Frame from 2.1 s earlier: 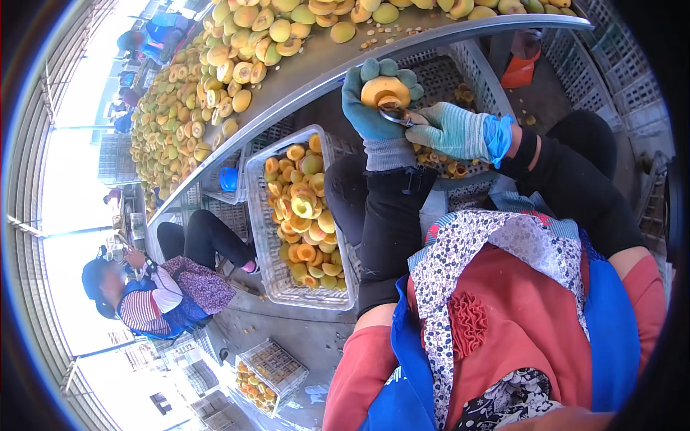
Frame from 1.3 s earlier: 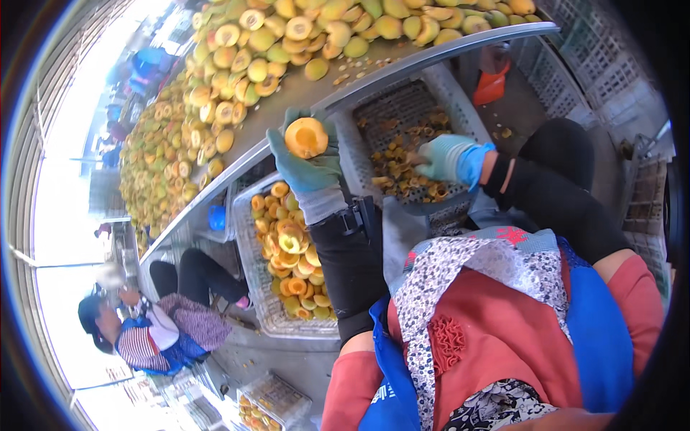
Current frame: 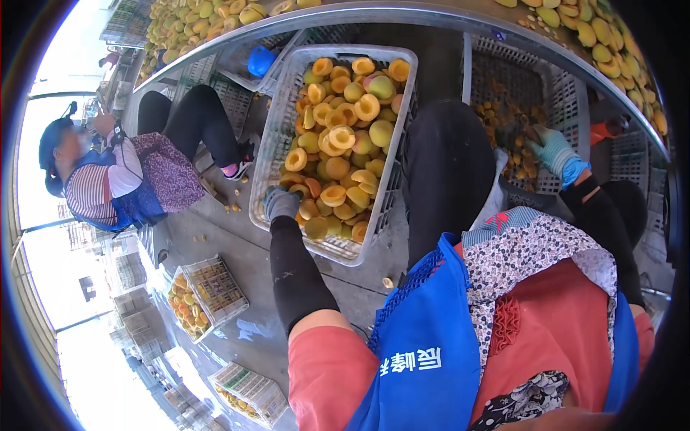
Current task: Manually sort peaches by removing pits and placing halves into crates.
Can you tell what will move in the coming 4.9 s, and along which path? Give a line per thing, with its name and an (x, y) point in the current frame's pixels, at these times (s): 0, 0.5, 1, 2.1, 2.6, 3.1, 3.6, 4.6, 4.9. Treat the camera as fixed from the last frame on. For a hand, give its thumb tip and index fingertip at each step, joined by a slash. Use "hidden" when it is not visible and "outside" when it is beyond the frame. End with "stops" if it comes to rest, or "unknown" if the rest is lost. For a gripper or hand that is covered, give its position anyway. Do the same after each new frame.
metal pitting knife: (530, 135) (532, 130) (537, 135) (543, 138) (534, 134) (537, 137) (538, 129) (567, 76) (542, 58)
yellow peach half: hidden hidden hidden hidden hidden hidden hidden outside (536, 38)
left hand: (298, 194)/(287, 190) (316, 203)/(293, 181) (325, 168)/(292, 153) (326, 108)/(323, 99) (379, 142)/(371, 118) (310, 210)/(295, 199) (295, 182)/(289, 164) outside (521, 1)/(534, 3)
right hand: (528, 142)/(528, 125) (530, 141)/(535, 132) (534, 142)/(539, 133) (538, 148)/(543, 135) (529, 145)/(534, 133) (531, 147)/(537, 140) (533, 140)/(539, 132) (565, 85)/(568, 84) (544, 69)/(546, 69)

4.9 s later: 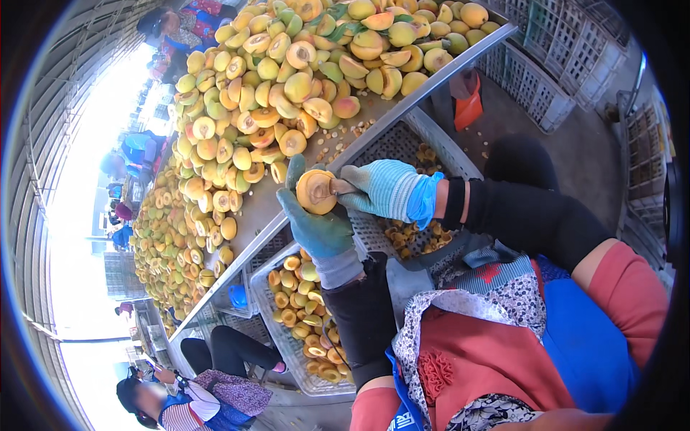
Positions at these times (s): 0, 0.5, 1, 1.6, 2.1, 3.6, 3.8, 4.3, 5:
metal pitting knife: (339, 187) (344, 208) (345, 201) (356, 214) (365, 208) (359, 216) (362, 215) (357, 220) (355, 228)
yellow peach half: (316, 192) (321, 206) (326, 200) (336, 211) (345, 208) (346, 210) (347, 205) (346, 209) (340, 219)
left hand: (279, 194)/(294, 161) (287, 204)/(304, 185) (295, 207)/(302, 175) (301, 203)/(330, 186) (309, 194)/(338, 178) (316, 190)/(345, 186) (317, 190)/(345, 184) (312, 191)/(339, 192) (301, 203)/(323, 208)
right hand: (343, 199)/(352, 183) (342, 218)/(351, 209) (345, 215)/(351, 213) (356, 221)/(372, 218) (363, 219)/(376, 218) (360, 226)/(377, 244) (360, 227)/(377, 240) (359, 228)/(378, 248) (360, 239)/(382, 259)

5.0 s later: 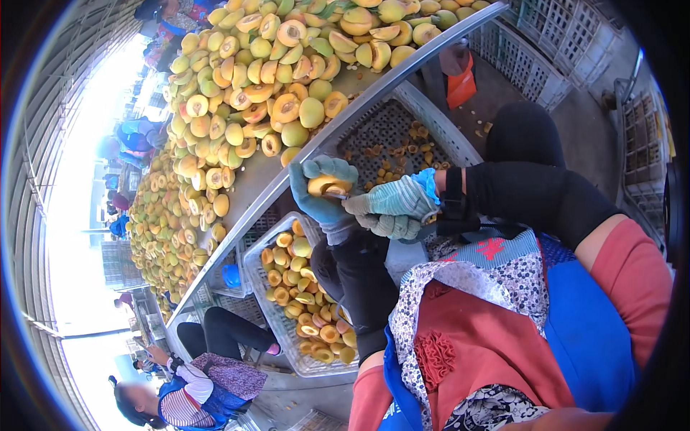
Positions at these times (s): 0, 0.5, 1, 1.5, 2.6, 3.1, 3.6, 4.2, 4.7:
metal pitting knife: (343, 195) (357, 152) (351, 149) (331, 173) (344, 187) (346, 191) (355, 200) (361, 165) (327, 162)
yellow peach half: (291, 157) (291, 157) (274, 156) (309, 165) (325, 176) (326, 179) (303, 186) hidden hidden
yellow-green peach half: (294, 134) (294, 134) (294, 134) (294, 134) (294, 134) (294, 134) (294, 134) (293, 131) (297, 159)
left hand: (289, 171)/(311, 175) (247, 204)/(251, 207) (267, 146)/(265, 147) (266, 164)/(302, 142) (283, 160)/(320, 158) (282, 168)/(309, 173) (261, 194)/(275, 193) (306, 129)/(281, 131) (269, 151)/(294, 128)
right hand: (348, 207)/(371, 228) (363, 165)/(372, 152) (353, 159)/(360, 149) (331, 181)/(341, 168) (337, 198)/(356, 215) (349, 203)/(368, 209) (362, 214)/(377, 218) (367, 178)/(371, 165) (333, 171)/(342, 157)

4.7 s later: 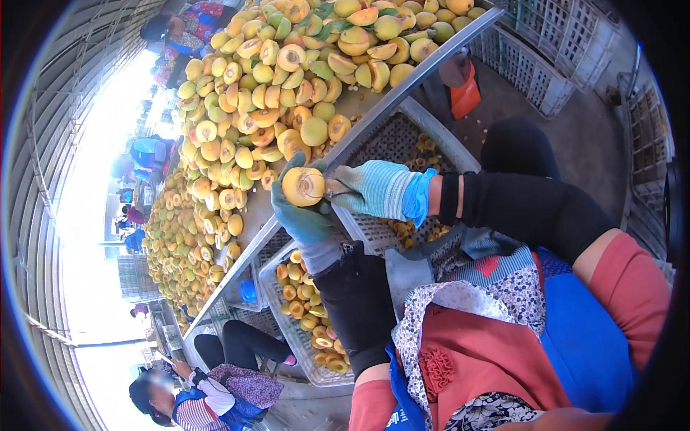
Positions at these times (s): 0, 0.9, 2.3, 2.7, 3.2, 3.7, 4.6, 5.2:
metal pitting knife: (332, 189) (337, 204) (341, 216) (393, 193) (362, 186) (335, 184) (343, 215) (346, 214)
yellow-green peach half: (303, 186) (318, 202) (329, 211) (270, 269) hidden hidden hidden hidden
orange peach half: (296, 153) (296, 153) (296, 153) (296, 153) (289, 163) (313, 195) (320, 213) (325, 212)
left hand: (275, 180)/(298, 157) (283, 203)/(300, 175) (292, 199)/(325, 193) (242, 261)/(255, 252) (295, 159)/(277, 161) (285, 194)/(295, 163) (288, 204)/(305, 189) (291, 205)/(310, 192)
right hand: (338, 198)/(346, 182) (335, 219)/(344, 225) (344, 230)/(371, 244) (396, 207)/(398, 197) (365, 195)/(374, 184) (337, 197)/(347, 182) (341, 226)/(353, 230) (343, 224)/(355, 225)

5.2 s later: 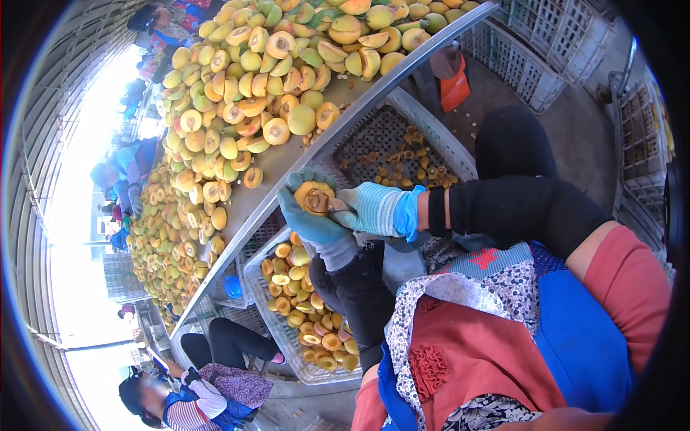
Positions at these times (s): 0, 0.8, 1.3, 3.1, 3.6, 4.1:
metal pitting knife: (334, 205) (343, 202) hidden (322, 192) (333, 201) (334, 198)
orange peach half: (314, 198) (325, 195) (276, 247) hidden hidden hidden
small orange peach half: (252, 178) (252, 178) (252, 178) (302, 194) (311, 197) (319, 194)
left hand: (276, 195)/(297, 181) (294, 181)/(315, 176) (258, 228)/(268, 218) (276, 198)/(284, 173) (282, 201)/(293, 178) (290, 197)/(304, 176)
right hand: (331, 215)/(343, 216) (335, 214)/(361, 232) (401, 187)/(399, 177) (318, 206)/(324, 211) (330, 212)/(338, 215) (333, 209)/(343, 217)

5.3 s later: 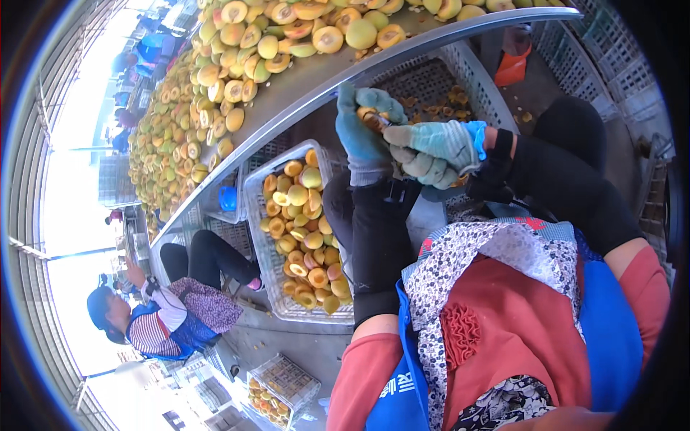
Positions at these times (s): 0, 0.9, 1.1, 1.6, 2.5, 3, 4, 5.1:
metal pitting knife: (382, 125) (414, 96) (419, 64) (387, 91) (378, 115) (391, 121) (414, 104) (381, 99)
yellow-green peach half: (361, 33) (357, 34) (352, 27) (364, 80) (365, 105) (379, 106) hidden hidden
yellow peach half: (328, 40) (328, 40) (328, 40) (328, 40) (328, 40) (328, 40) (328, 40) (361, 90)
left hand: (340, 88)/(366, 102) (356, 26)/(334, 15) (337, 19)/(344, 15) (334, 73)/(353, 53) (326, 89)/(357, 80) (339, 86)/(376, 81) (258, 99)/(252, 96) (305, 86)/(353, 58)
right hand: (387, 131)/(411, 159) (417, 109)/(424, 97) (417, 80)/(428, 74) (390, 106)/(401, 97) (378, 128)/(402, 159) (389, 134)/(412, 166) (418, 117)/(427, 108) (383, 111)/(394, 100)

